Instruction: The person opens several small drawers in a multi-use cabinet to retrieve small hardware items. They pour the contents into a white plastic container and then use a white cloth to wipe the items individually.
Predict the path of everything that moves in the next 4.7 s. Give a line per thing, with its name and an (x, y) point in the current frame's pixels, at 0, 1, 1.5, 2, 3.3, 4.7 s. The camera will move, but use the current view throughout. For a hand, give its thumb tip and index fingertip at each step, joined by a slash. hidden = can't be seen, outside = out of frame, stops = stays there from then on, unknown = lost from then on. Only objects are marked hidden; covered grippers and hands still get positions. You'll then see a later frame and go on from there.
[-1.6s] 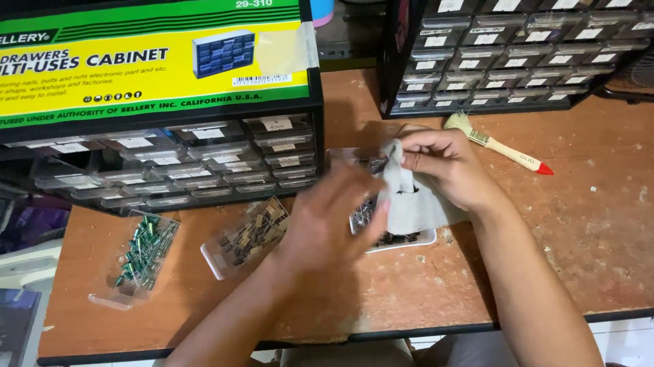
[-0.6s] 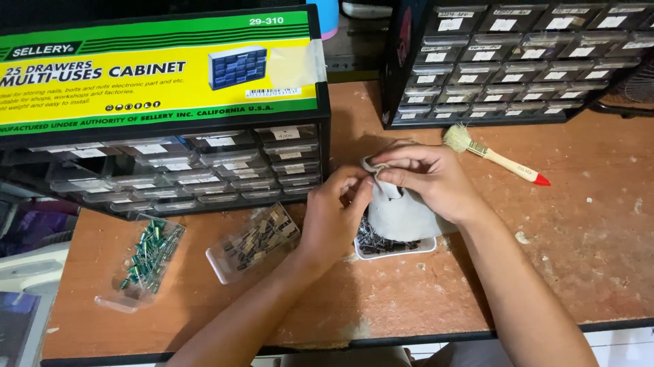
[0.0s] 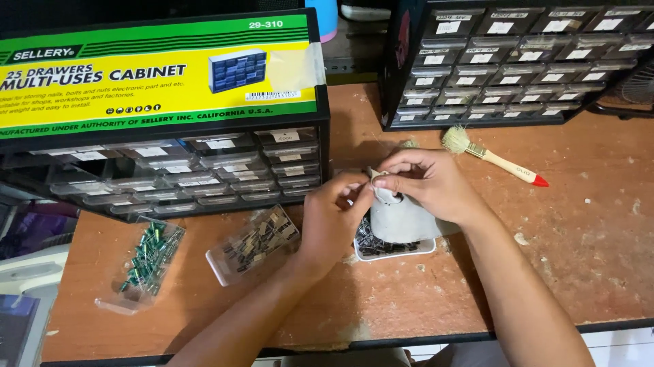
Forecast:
white cloth: (403, 215) (408, 210) (406, 222) (422, 176) (431, 177) (430, 200)
small black capacitor: (370, 180) (378, 183) (379, 192) (383, 183) hidden hidden
left hand: (372, 189)/(372, 183) (372, 182)/(371, 177) (382, 196)/(363, 183) (380, 192)/(376, 189) (370, 215)/(371, 221) (373, 190)/(375, 187)
right hand: (377, 182)/(374, 175) (394, 170)/(389, 164) (385, 188)/(380, 192) (447, 129)/(440, 127) (450, 129)/(440, 133) (409, 161)/(401, 159)

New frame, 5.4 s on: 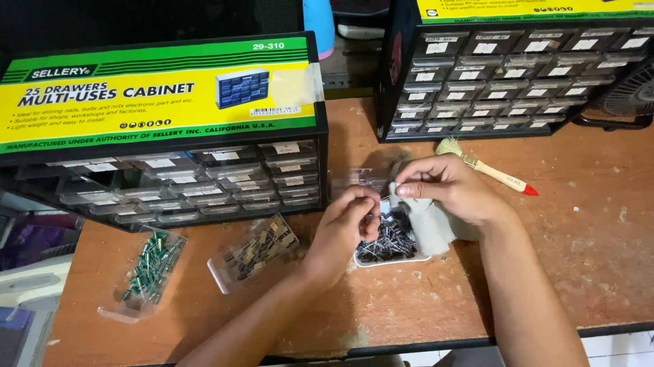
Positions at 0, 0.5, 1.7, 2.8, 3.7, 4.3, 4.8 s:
white cloth: (427, 220) (427, 223) (409, 222) stops
left hand: (368, 202)/(379, 198) (385, 203)/(384, 221) (374, 192)/(376, 190) (379, 201)/(381, 201) (370, 195)/(372, 191) (371, 193)/(368, 191) (372, 194)/(372, 188)
right hand: (397, 192)/(391, 187) (389, 197)/(385, 193) (389, 190)/(378, 181) (389, 203)/(376, 195) (381, 196)/(376, 186) stops

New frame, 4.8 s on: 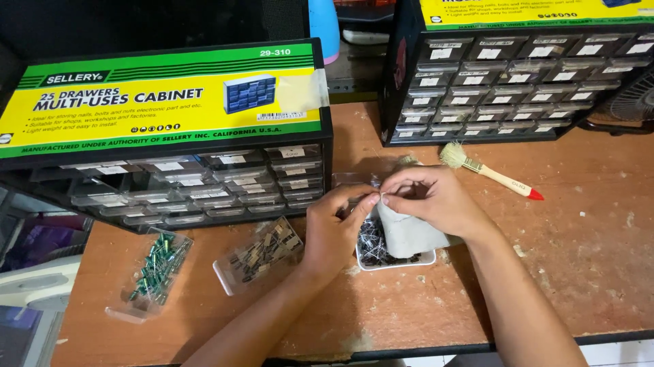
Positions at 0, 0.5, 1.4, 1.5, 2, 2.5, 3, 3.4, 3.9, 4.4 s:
white cloth: (409, 230) (409, 229) (406, 225) (407, 225) (407, 224) (407, 230) (401, 223) (407, 221) (419, 201) (427, 192)
small black capacitor: (379, 193) (381, 191) (378, 194) (379, 195) (378, 200) (366, 199) (375, 188) (380, 193) (379, 191) hidden
left hand: (375, 198)/(375, 192) (378, 194)/(383, 189) (378, 203)/(373, 197) (380, 204)/(374, 198) (374, 206)/(372, 200) (365, 205)/(360, 206) (371, 196)/(371, 187) (377, 201)/(376, 195) (375, 200)/(375, 194) (366, 209)/(369, 211)
right hand: (382, 205)/(378, 195) (386, 201)/(382, 190) (387, 195)/(384, 187) (389, 196)/(387, 188) (397, 192)/(394, 184) (373, 204)/(366, 200) (382, 194)/(379, 178) (398, 185)/(387, 178) (427, 162)/(418, 145) (441, 149)/(438, 136)

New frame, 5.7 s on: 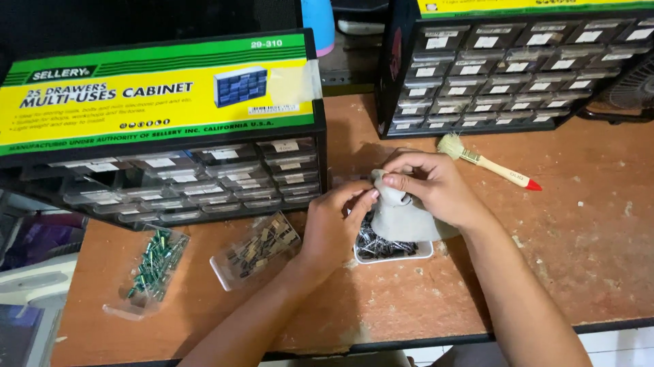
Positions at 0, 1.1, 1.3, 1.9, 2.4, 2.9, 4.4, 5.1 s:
white cloth: (402, 213) (402, 217) (402, 214) (400, 217) (420, 196) (416, 193) (402, 222) (400, 221)
small black capacitor: (376, 189) (374, 191) (378, 188) (374, 188) (373, 186) (390, 201) (383, 198) (382, 194)
left hand: (376, 192)/(373, 187) (376, 192)/(376, 189) (375, 192)/(376, 189) (372, 190)/(371, 182) (363, 189)/(364, 183) (386, 204)/(385, 199) (380, 200)/(378, 196) (379, 195)/(379, 191)
right hand: (382, 182)/(377, 179) (385, 193)/(381, 184) (397, 183)/(392, 171) (394, 188)/(388, 181) (429, 167)/(420, 166) (421, 167)/(414, 164) (393, 208)/(387, 191) (394, 205)/(384, 186)

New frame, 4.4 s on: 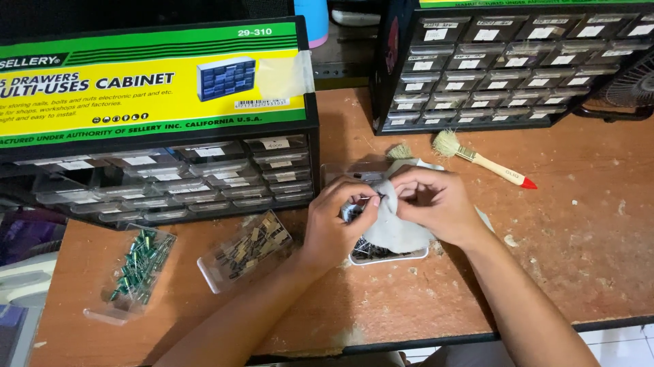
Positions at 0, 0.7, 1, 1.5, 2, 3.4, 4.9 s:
white cloth: (398, 221) (396, 221) (393, 222) (389, 218) (390, 218) (429, 179) (416, 193)
white plastic container of capacitors: (385, 247) (385, 247) (385, 247) (385, 247) (385, 247) (393, 234) (387, 254)
left hand: (375, 199)/(374, 195) (374, 194)/(375, 190) (373, 194)/(373, 190) (369, 190)/(374, 182) (374, 193)/(360, 183) (381, 246)/(372, 229) (378, 207)/(372, 196)
right hand: (389, 207)/(382, 190) (389, 203)/(380, 184) (384, 198)/(379, 188) (381, 194)/(379, 186) (386, 190)/(381, 185) (456, 149)/(452, 140) (429, 168)/(428, 156)

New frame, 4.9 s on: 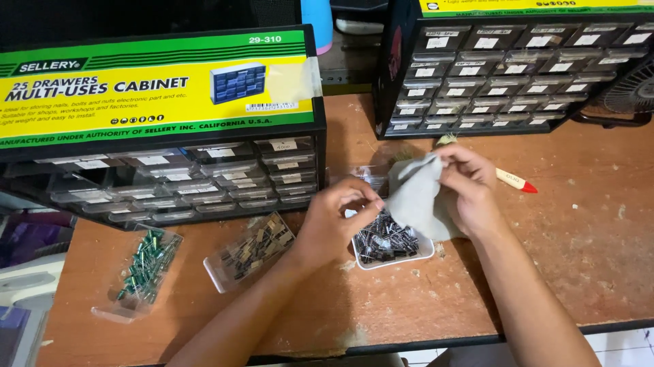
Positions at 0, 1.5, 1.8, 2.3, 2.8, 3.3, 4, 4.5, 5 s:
white cloth: (418, 196) (401, 220) (398, 220) (400, 222) stops
right hand: (431, 171)/(430, 159) (394, 192)/(388, 184) (386, 198)/(385, 187) (398, 196)/(389, 187) (395, 206)/(387, 192) (399, 215)/(390, 198) (388, 201)/(384, 189) (390, 200)/(387, 186) (386, 205)/(380, 190)

